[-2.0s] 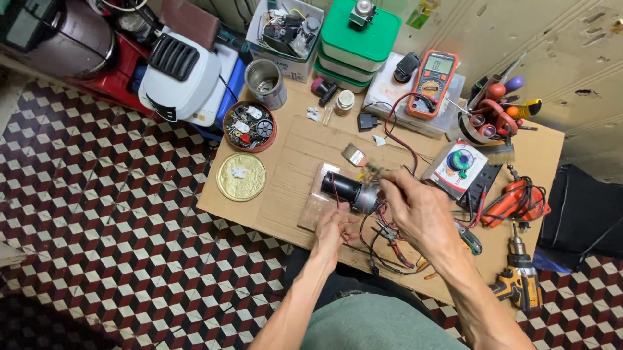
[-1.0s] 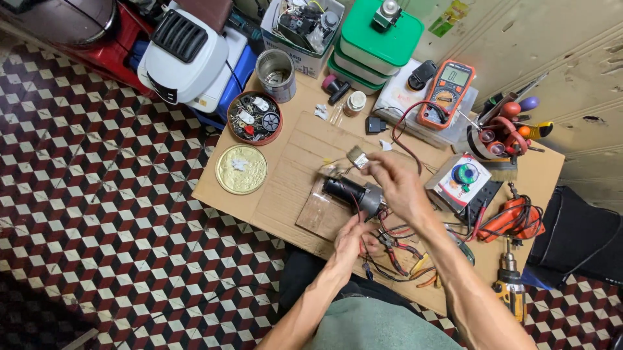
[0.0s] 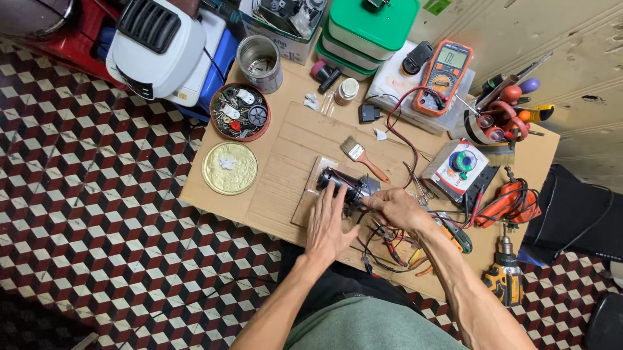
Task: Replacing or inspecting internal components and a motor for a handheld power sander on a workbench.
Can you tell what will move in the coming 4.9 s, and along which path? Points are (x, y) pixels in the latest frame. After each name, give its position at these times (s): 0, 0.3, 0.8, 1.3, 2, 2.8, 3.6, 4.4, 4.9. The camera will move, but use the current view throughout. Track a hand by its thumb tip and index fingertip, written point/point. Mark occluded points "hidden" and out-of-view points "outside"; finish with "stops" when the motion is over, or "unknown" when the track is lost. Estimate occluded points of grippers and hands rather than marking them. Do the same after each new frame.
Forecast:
black and silver gear motor with wires: (349, 189) (356, 195) (353, 197) (351, 200) (385, 173) (421, 257) (385, 212) (368, 200) (378, 204)
left hand: (356, 225)/(341, 184) (339, 200)/(340, 180) (330, 198)/(344, 171) (328, 196)/(339, 179) (386, 194)/(376, 160) (420, 282)/(416, 236) (412, 257)/(407, 241) (388, 236)/(383, 229) (380, 236)/(363, 199)
right hand: (363, 201)/(372, 218) (374, 194)/(374, 208) (404, 191)/(399, 188) (410, 193)/(407, 188) (386, 219)/(377, 224) (432, 217)/(419, 216) (414, 245)/(407, 236) (381, 230)/(377, 233) (394, 210)/(377, 207)

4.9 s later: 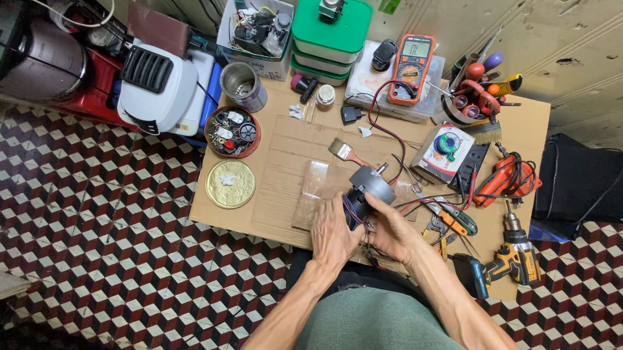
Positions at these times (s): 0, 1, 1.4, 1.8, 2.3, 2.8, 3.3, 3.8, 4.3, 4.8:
black and silver gear motor with wires: (363, 197) (335, 182) (319, 192) (296, 180) (315, 189) (263, 138) outside (257, 39) (247, 35) (242, 36)
left hand: (361, 225)/(339, 192) (340, 191)/(344, 175) (334, 194)/(326, 181) (307, 175)/(307, 170) (323, 188)/(326, 179) (275, 136)/(273, 129) outside (249, 55)/(251, 15) (243, 54)/(238, 13) (252, 48)/(232, 10)
right hand: (368, 197)/(356, 198) (344, 179)/(336, 171) (349, 176)/(339, 162) (350, 223)/(359, 199) (356, 206)/(355, 195) (296, 163)/(298, 152) (240, 48)/(245, 43) (253, 21)/(259, 20) (258, 11)/(259, 11) (249, 23)/(258, 21)

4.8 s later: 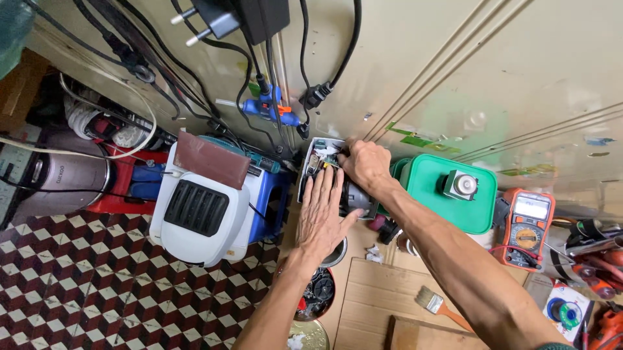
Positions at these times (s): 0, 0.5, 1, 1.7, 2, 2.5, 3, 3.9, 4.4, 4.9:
black and silver gear motor with wires: (345, 193) (342, 191) (342, 188) (341, 189) (343, 176) stops
small round metal motor part: hidden hidden hidden (378, 173) (377, 226) (365, 230) stops
left hand: (361, 213)/(338, 169) (356, 217)/(338, 175) (353, 214)/(337, 173) (358, 223)/(335, 170) (347, 238)/(326, 202) (392, 274)/(394, 266) (409, 326)/(441, 314) outside outside outside
right hand: (340, 161)/(346, 153) (351, 159)/(365, 139) (361, 156)/(370, 138) (391, 168)/(385, 175) (396, 220)/(380, 222) (375, 279)/(374, 275) (445, 323)/(439, 299) outside outside outside

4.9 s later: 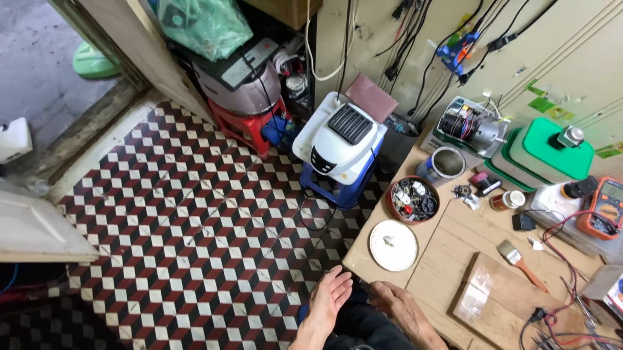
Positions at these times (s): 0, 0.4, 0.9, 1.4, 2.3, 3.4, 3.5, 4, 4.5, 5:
teal power sander with cord: (374, 99) (374, 99) (374, 99) (378, 99) (375, 87) outside outside (559, 331) (542, 305) (541, 299)
left hand: (333, 271)/(341, 267) (328, 210)/(334, 212) (352, 120)/(349, 118) (379, 72)/(355, 78) (364, 64)/(360, 78) (531, 344)/(527, 318) (527, 323)/(513, 297) outside (496, 341)/(492, 329) (493, 346)/(486, 333)
right hand: (380, 284)/(375, 289) (387, 221)/(376, 230) (377, 200)/(366, 207) (369, 198)/(357, 202) (379, 177)/(367, 182) outside outside (548, 344)/outside (564, 345)/(535, 338) outside

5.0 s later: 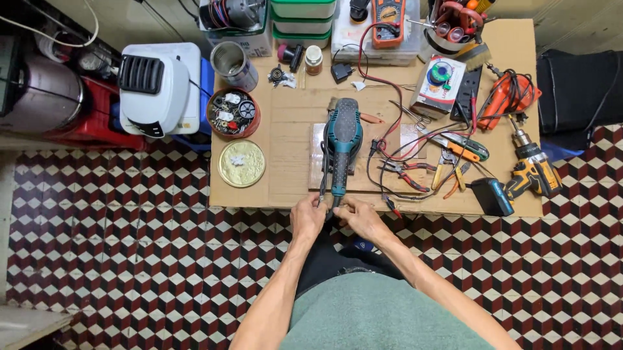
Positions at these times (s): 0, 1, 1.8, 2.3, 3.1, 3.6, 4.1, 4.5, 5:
left hand: (324, 202)/(320, 195) (311, 198)/(316, 193) (307, 175)/(311, 167) (292, 185)/(296, 181) (309, 197)/(308, 185) (303, 202)/(308, 207) (321, 201)/(334, 209) (311, 193)/(327, 203) (285, 196)/(305, 204)
right hand: (335, 209)/(336, 205) (330, 214)/(330, 213) (332, 203)/(336, 191) (328, 202)/(338, 188) (327, 207)/(326, 208) (352, 202)/(347, 203) (373, 168)/(371, 170) (370, 109)/(364, 108) (320, 207)/(321, 207)

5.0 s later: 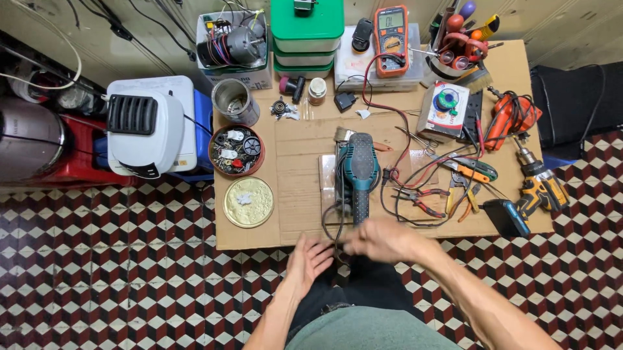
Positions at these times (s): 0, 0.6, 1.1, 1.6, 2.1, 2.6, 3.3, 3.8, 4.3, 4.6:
left hand: (306, 235)/(324, 239) (342, 227)/(353, 236) (344, 199)/(343, 194) (338, 134)/(310, 105) (343, 267)/(345, 257) (412, 281)/(411, 253) (288, 218)/(298, 202) (353, 209)/(347, 201) (381, 160)/(380, 126) (333, 120)/(330, 123)
right hand: (351, 250)/(350, 248) (364, 300)/(368, 299) (433, 250)/(434, 250) (401, 172)/(390, 167) (409, 249)/(396, 253) (428, 225)/(405, 237) (365, 228)/(354, 219) (449, 277)/(443, 277) (591, 233)/(566, 222) (539, 233)/(518, 226)

